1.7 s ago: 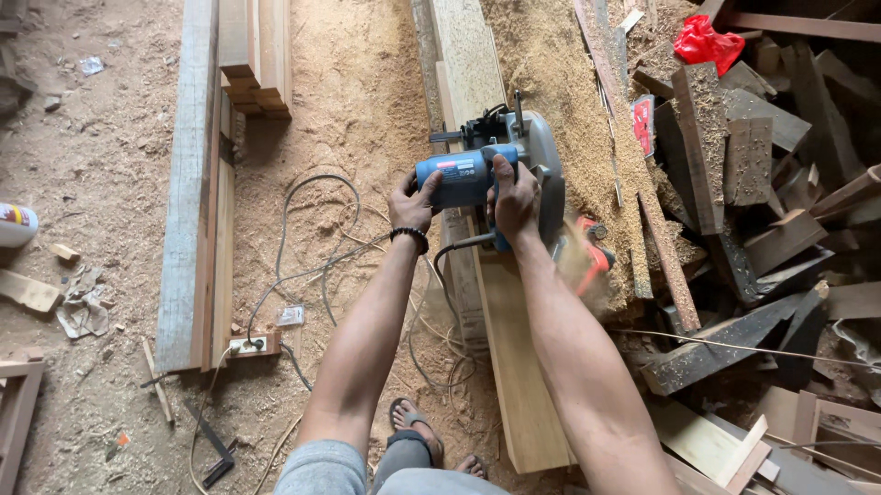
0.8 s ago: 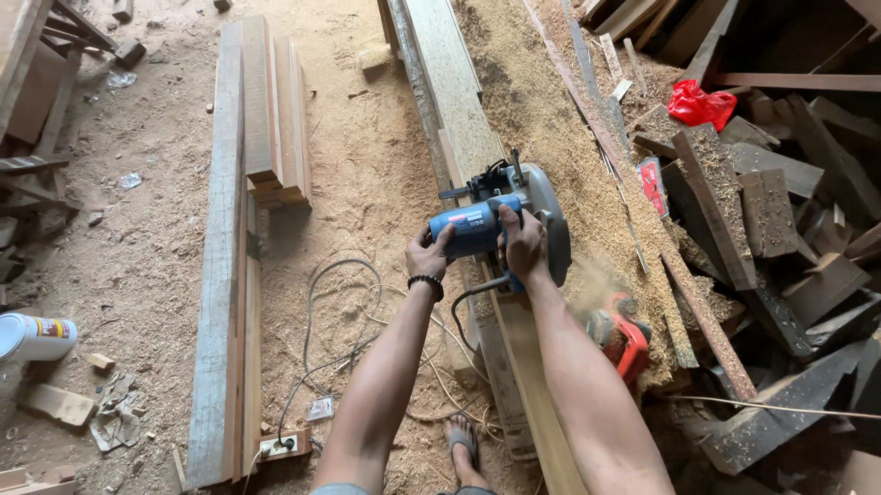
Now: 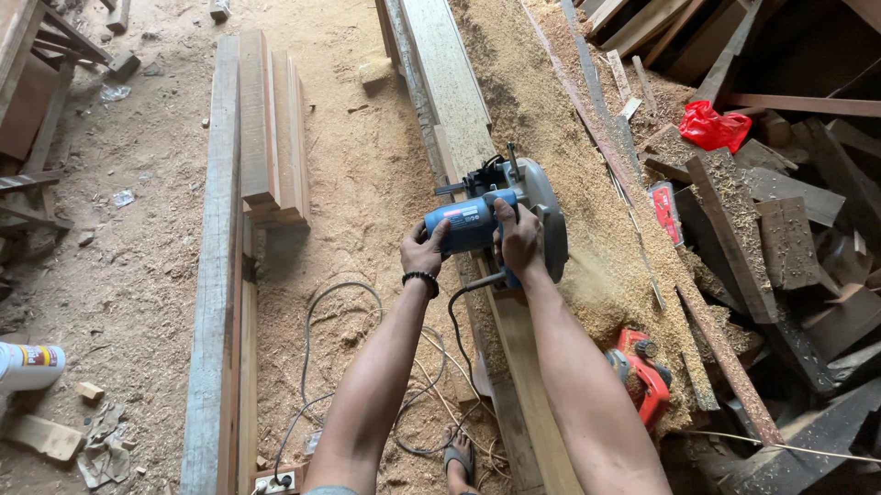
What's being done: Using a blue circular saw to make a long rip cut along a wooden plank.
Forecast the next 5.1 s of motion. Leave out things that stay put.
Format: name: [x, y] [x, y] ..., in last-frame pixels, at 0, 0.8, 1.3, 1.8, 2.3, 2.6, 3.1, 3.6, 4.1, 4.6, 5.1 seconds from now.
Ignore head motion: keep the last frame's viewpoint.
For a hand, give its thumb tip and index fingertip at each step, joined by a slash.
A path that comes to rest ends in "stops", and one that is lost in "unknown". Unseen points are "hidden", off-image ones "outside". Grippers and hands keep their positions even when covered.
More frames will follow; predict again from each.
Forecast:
blue circular saw: [498, 220] [475, 156] [463, 123] [458, 106] [451, 82] [447, 71] [440, 47] [434, 24] [428, 8] outside outside
left hand: [450, 223]/[430, 223] [434, 162]/[413, 168] [423, 133]/[405, 141] [421, 114]/[405, 123] [416, 91]/[400, 102] [411, 78]/[397, 90] [402, 56]/[396, 79] [398, 36]/[397, 67] [393, 19]/[391, 51] [388, 5]/[386, 37] outside/[383, 23]
right hand: [500, 205]/[497, 237] [477, 135]/[474, 166] [465, 99]/[465, 132] [458, 82]/[459, 117] [450, 52]/[449, 87] [445, 41]/[447, 75] [436, 18]/[437, 54] outside/[430, 27] outside/[424, 8] outside outside

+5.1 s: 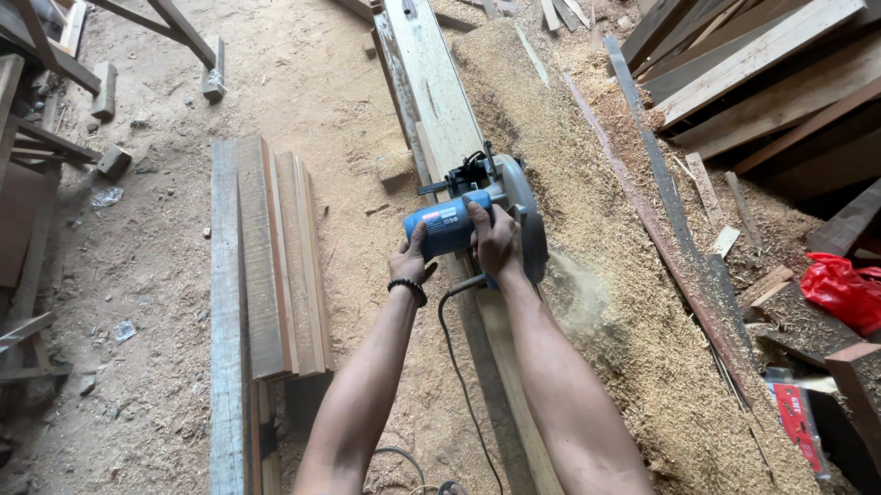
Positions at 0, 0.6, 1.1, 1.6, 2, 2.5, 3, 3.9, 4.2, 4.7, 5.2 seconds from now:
blue circular saw: [476, 219] [467, 186] [456, 158] [447, 130] [439, 109] [431, 84] [425, 62] [415, 34] [412, 24] [405, 14] [406, 3]
left hand: [429, 226]/[423, 244] [420, 195]/[412, 216] [412, 167]/[405, 191] [406, 142]/[402, 166] [401, 121]/[396, 148] [390, 100]/[387, 128] [384, 77]/[380, 108] [373, 49]/[371, 80] [373, 39]/[371, 72] [367, 24]/[364, 58] [389, 31]/[389, 11]
right hand: [475, 207]/[476, 242] [460, 168]/[463, 205] [449, 136]/[453, 172] [439, 105]/[441, 143] [429, 82]/[432, 118] [424, 55]/[429, 91] [415, 29]/[420, 65] [404, 1]/[410, 37] outside/[408, 25] outside/[401, 17] outside/[391, 0]

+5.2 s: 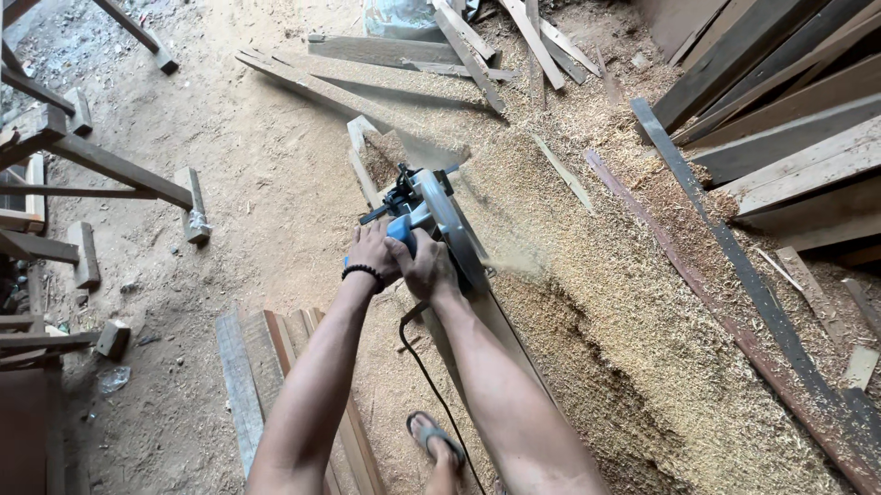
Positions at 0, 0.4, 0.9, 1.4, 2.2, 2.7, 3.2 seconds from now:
blue circular saw: [420, 234] [419, 210] [414, 193] [408, 182] [454, 197] outside hidden
left hand: [402, 257]/[394, 222] [396, 241]/[398, 203] [392, 221]/[387, 197] [395, 182]/[374, 172] [431, 262]/[434, 205] outside outside
right hand: [390, 241]/[404, 253] [379, 219]/[393, 229] [373, 202]/[385, 208] [364, 182]/[377, 184] [427, 280]/[437, 257] outside outside

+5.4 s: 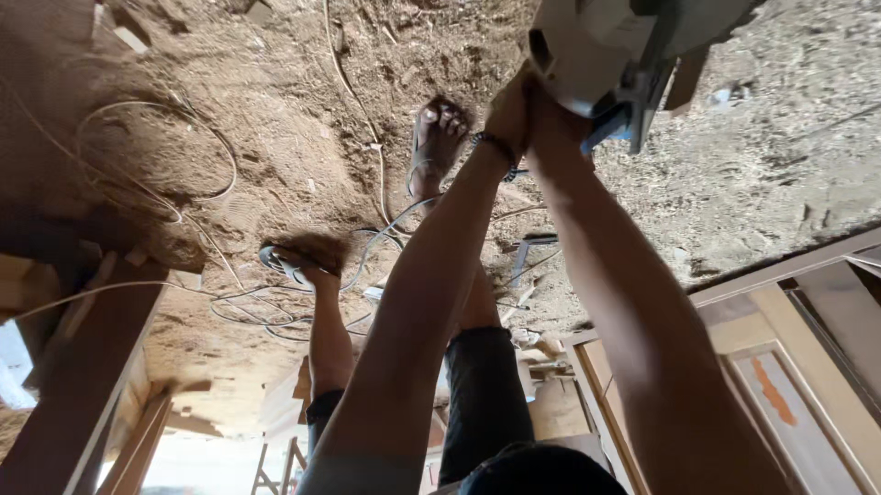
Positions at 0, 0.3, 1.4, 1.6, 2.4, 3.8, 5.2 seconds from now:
blue circular saw: [626, 58] [570, 61] outside stops
left hand: [538, 69]/[552, 51] [478, 86]/[488, 89] outside outside outside outside outside
right hand: [566, 58]/[564, 58] [472, 84]/[486, 86] outside outside outside unknown

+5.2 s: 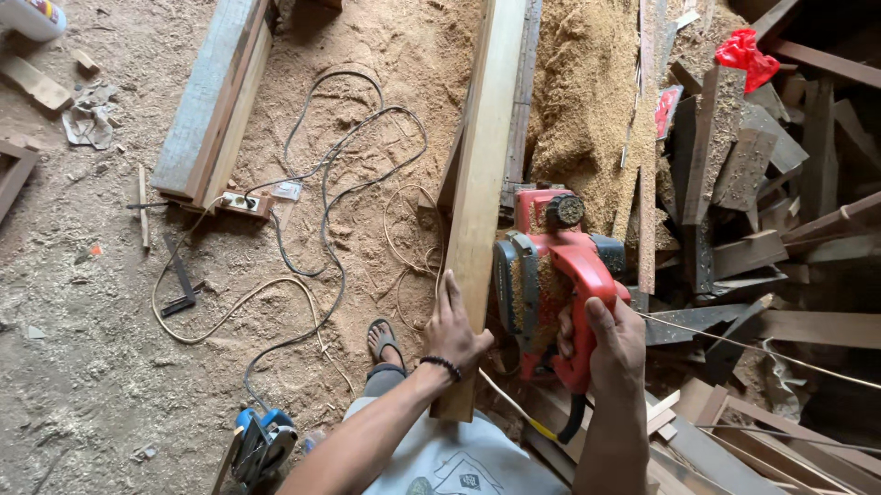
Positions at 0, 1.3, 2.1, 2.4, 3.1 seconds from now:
red electric planer: [553, 289] [469, 119] outside outside outside
long pale wooden plank: [485, 138] [529, 73] stops
long thin wood offcut strip: [456, 151] [456, 75] outside outside outside
left hand: [483, 337]/[450, 277] [424, 116]/[429, 113] outside outside outside
right hand: [598, 304]/[579, 318] [504, 112]/[488, 125] outside outside outside

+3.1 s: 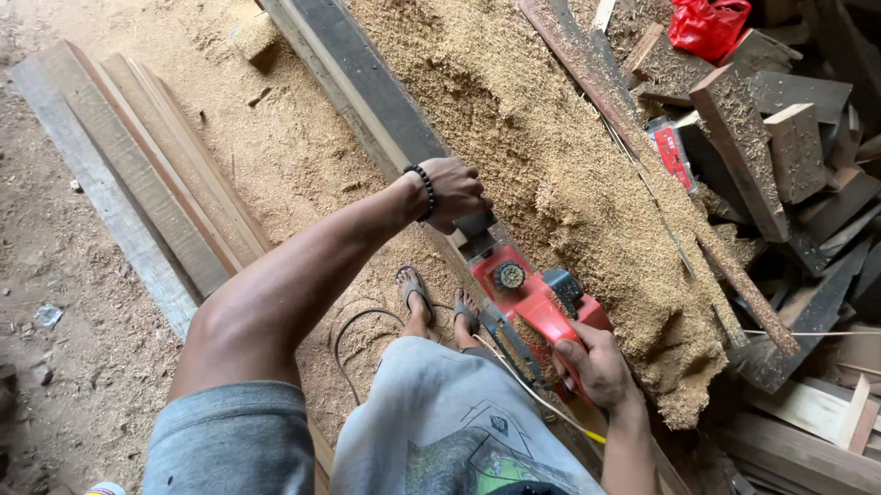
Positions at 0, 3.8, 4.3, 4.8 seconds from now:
long thin wood offcut strip: [383, 96] outside outside outside
left hand: [456, 236]/[479, 211] [376, 151]/[354, 144] [500, 183]/[479, 178] [615, 127]/[613, 89]

